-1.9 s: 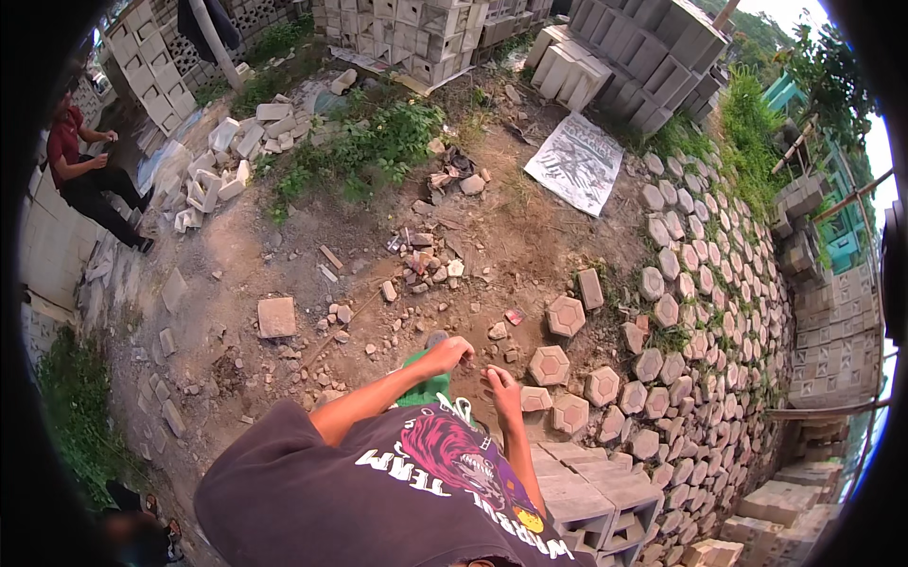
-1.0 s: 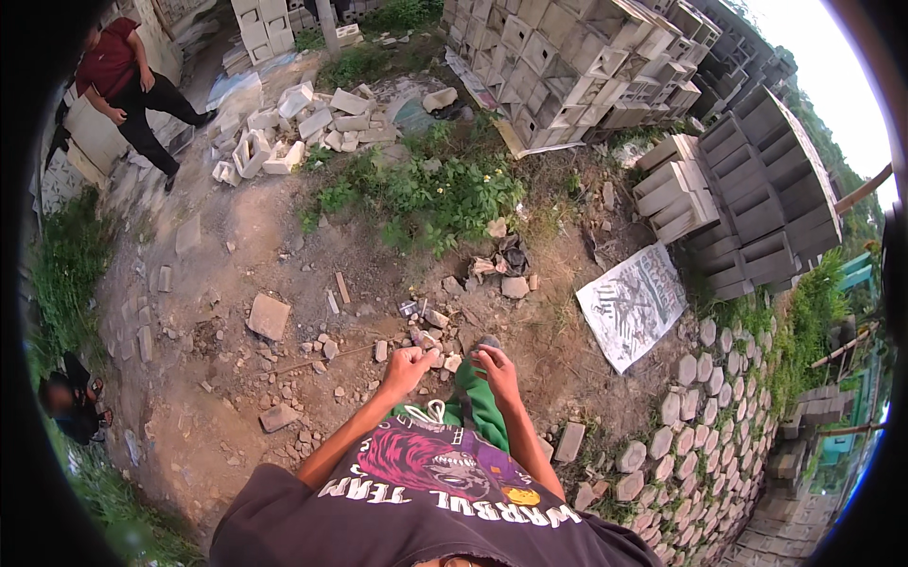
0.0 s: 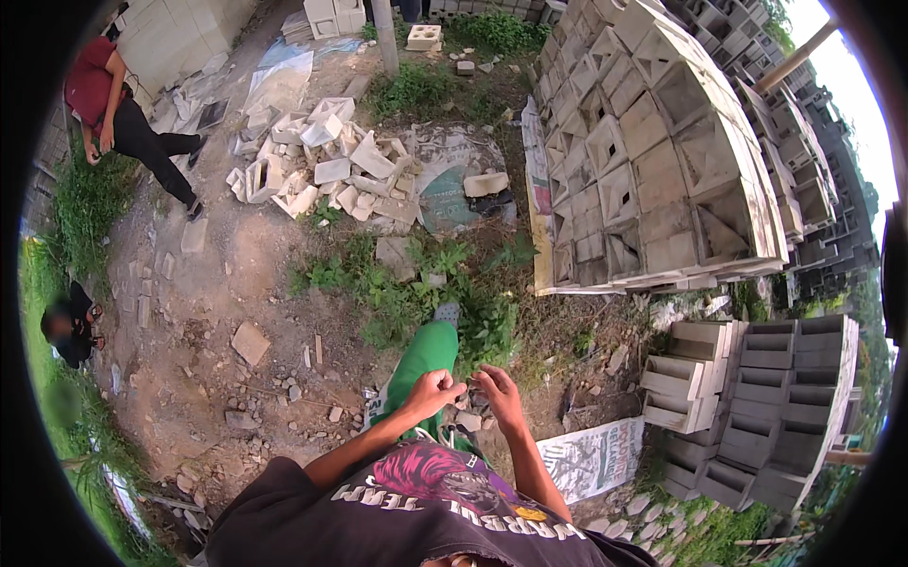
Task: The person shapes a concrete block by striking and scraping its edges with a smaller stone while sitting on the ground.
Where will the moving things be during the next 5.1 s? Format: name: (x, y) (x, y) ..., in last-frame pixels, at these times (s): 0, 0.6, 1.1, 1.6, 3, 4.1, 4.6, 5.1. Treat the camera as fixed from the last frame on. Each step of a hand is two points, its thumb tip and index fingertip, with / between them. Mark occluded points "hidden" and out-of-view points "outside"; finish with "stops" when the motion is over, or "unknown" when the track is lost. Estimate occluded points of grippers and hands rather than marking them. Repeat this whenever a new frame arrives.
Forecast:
left hand: (465, 387)/(443, 391) (491, 161)/(480, 183) (466, 108)/(465, 115) (404, 40)/(394, 51) outside outside (186, 22)/(195, 21) (174, 45)/(176, 48)
right hand: (483, 374)/(481, 366) (527, 170)/(517, 176) (502, 96)/(493, 105) (423, 30)/(420, 41) outside outside (198, 19)/(201, 18) (171, 47)/(176, 45)

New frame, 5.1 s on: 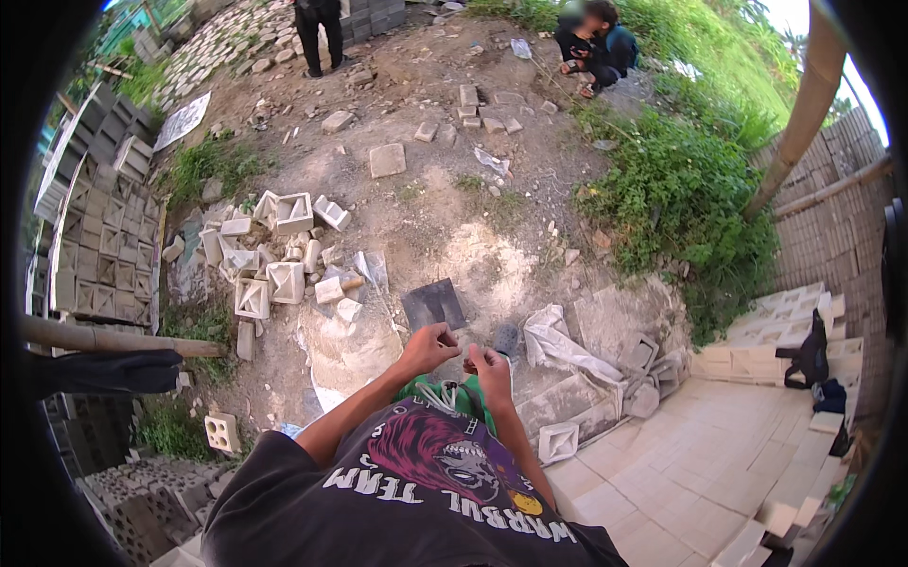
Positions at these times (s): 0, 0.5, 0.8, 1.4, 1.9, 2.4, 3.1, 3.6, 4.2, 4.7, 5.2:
left hand: (459, 348)/(451, 344) (465, 314)/(464, 326) (414, 343)/(415, 343) (359, 322)/(374, 333) (416, 317)/(420, 323) (430, 312)/(423, 318) (436, 313)/(425, 321) (444, 306)/(431, 318) (442, 313)/(437, 321) (358, 322)/(365, 327) (338, 358)/(336, 361)
right hand: (471, 347)/(470, 361) (475, 311)/(489, 309) (424, 319)/(439, 311) (363, 286)/(381, 287) (413, 275)/(417, 271) (425, 303)/(413, 306) (432, 308)/(425, 311) (442, 306)/(434, 307) (439, 311)/(440, 297) (373, 307)/(376, 295) (327, 278)/(323, 274)

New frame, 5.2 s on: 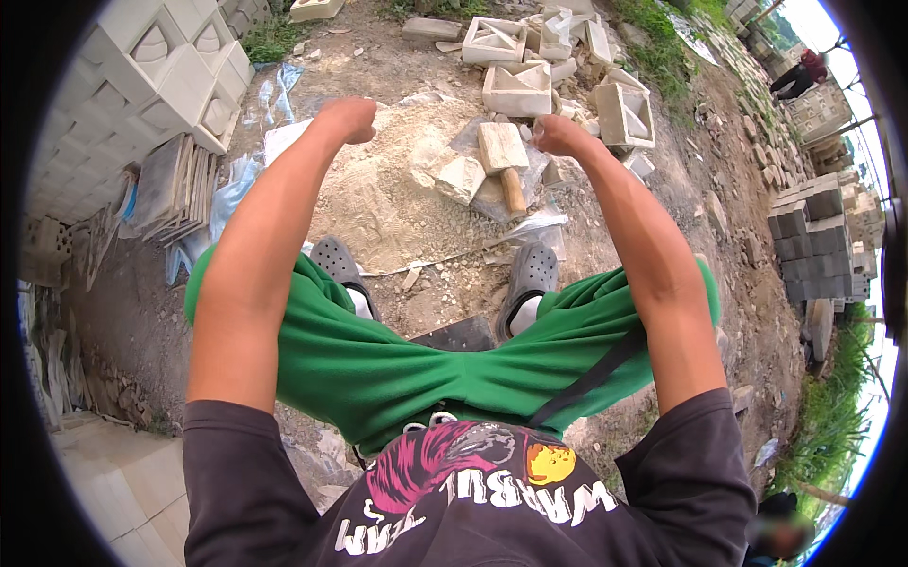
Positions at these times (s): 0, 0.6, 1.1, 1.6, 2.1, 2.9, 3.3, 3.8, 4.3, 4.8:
wooden mallet: (504, 157) (504, 160) (501, 168) (515, 177) (507, 177) (502, 183) stops
white concrete chunk: (460, 179) (460, 179) (461, 183) (466, 178) (463, 180) (455, 175) (459, 175) (437, 171) (452, 230) (445, 231)
left hand: (364, 131)/(361, 129) (459, 184)/(434, 160) (473, 216)/(438, 178) (448, 207)/(464, 164) (448, 207)/(460, 169) (459, 205)/(441, 161) (463, 204)/(450, 158) (450, 195)/(419, 162) (453, 254)/(455, 217) (460, 207)/(469, 176)
right hand: (535, 141)/(541, 138) (504, 197)/(525, 190) (496, 207)/(515, 203) (515, 192)/(510, 206) (499, 204)/(501, 210) (487, 209)/(494, 217) stops

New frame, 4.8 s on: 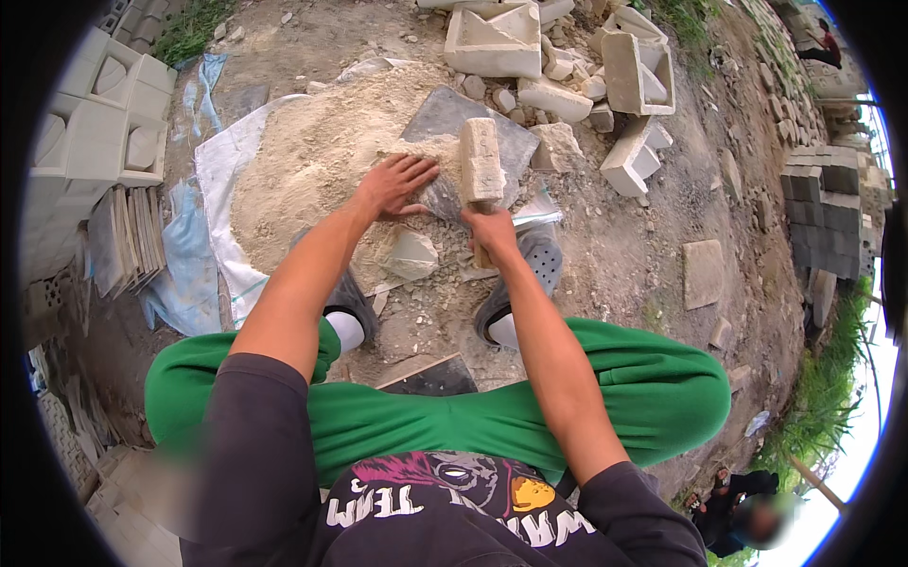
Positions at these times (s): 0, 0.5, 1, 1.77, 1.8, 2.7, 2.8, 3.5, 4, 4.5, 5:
wooden mallet: (481, 173) (558, 153) (579, 171) (537, 164) (538, 164) (551, 183) (564, 189) (530, 194) (520, 190) stops
white concrete chunk: (411, 254) (411, 254) (411, 254) (411, 254) (411, 254) (411, 254) (411, 254) (411, 254) (415, 256) (419, 251) (434, 185)
gray square tile: (453, 147) (459, 163) (446, 153) (296, 140) (290, 139) (443, 166) (462, 172) (454, 184) (472, 200) stops
left hand: (428, 210)/(438, 167) (469, 209)/(444, 223) (441, 165)/(457, 186) (309, 165)/(320, 149) (308, 163)/(320, 147) (421, 160)/(429, 168) (440, 172)/(442, 177) (460, 211)/(457, 235) (404, 270)/(421, 228) (407, 269)/(420, 217) (423, 207)/(427, 155)
right hand: (465, 212)/(471, 221) (526, 180)/(528, 188) (543, 192)/(544, 198) (506, 190)/(508, 198) (507, 191)/(509, 199) (515, 205)/(515, 214) (521, 207)/(521, 215) (495, 224)/(499, 229) (491, 220)/(492, 231) (494, 220)/(499, 229) (491, 221)/(500, 231)

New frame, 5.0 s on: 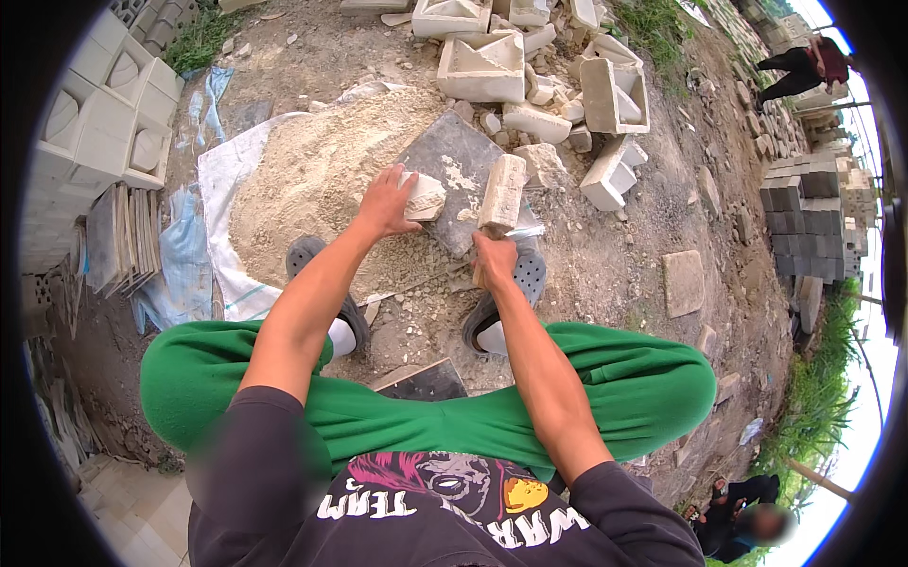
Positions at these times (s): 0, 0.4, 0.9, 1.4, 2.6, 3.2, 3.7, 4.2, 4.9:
wooden mallet: (501, 203) (456, 172) (474, 180) (470, 175) (456, 177) (462, 160) (464, 164) (467, 161) (449, 178)
right hand: (476, 234)/(484, 244) (448, 216)/(459, 221) (454, 220)/(461, 227) (452, 216)/(461, 221) (451, 220)/(463, 220) (450, 207)/(460, 212) (449, 207)/(459, 206) (449, 210)/(457, 210) (452, 224)/(461, 224)

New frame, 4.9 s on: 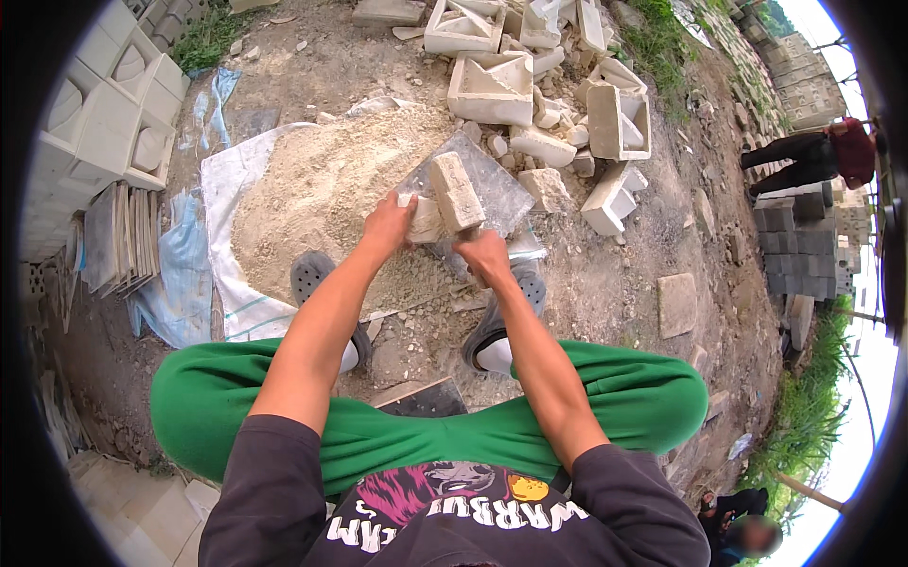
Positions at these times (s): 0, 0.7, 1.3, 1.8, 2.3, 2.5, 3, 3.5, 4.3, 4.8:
wooden mallet: (457, 200) (470, 201) (457, 203) (460, 201) (470, 195) (480, 187) (476, 193) (462, 205) (466, 186) (472, 192)

